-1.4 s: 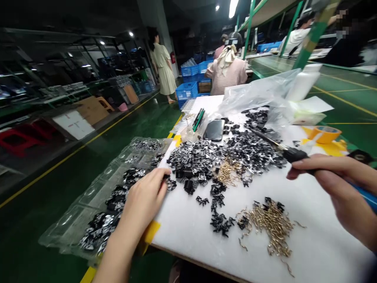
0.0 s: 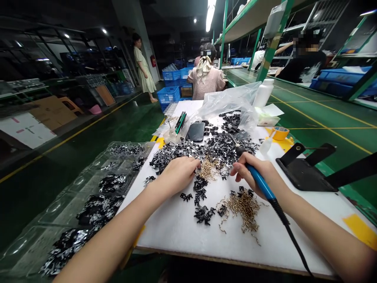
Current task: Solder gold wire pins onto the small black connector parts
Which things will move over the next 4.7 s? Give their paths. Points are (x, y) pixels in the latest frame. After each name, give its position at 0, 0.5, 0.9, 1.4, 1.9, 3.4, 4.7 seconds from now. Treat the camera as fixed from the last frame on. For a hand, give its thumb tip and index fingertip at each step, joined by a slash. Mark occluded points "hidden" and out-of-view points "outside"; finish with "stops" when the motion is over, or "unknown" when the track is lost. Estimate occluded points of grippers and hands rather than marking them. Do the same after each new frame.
blue-handled soldering iron: (250, 168) (252, 180) (261, 169) (256, 178) (259, 171) (252, 166) (248, 168)
small black connector part with metal contacts: hidden (197, 168) (225, 169) (227, 178) (231, 172) (225, 172) (226, 166)
left hand: (192, 170)/(198, 169) (195, 167)/(198, 169) (218, 169)/(212, 168) (211, 176)/(209, 174) (192, 170)/(195, 170) (226, 169)/(230, 170) (225, 170)/(225, 163)
right hand: (234, 166)/(240, 173) (235, 178)/(231, 173) (235, 179)/(255, 180) (233, 188)/(248, 190) (236, 181)/(251, 180) (232, 176)/(247, 173) (235, 176)/(236, 177)

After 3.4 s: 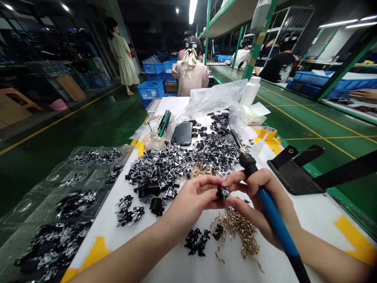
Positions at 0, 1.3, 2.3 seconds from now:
blue-handled soldering iron: (259, 186) (250, 184) (250, 188)
small black connector part with metal contacts: (223, 193) (223, 182) (223, 187)
left hand: (224, 188)/(228, 186) (223, 190)/(221, 177) (227, 189)/(226, 180)
right hand: (233, 200)/(253, 197) (234, 194)/(237, 198) (232, 199)/(237, 199)

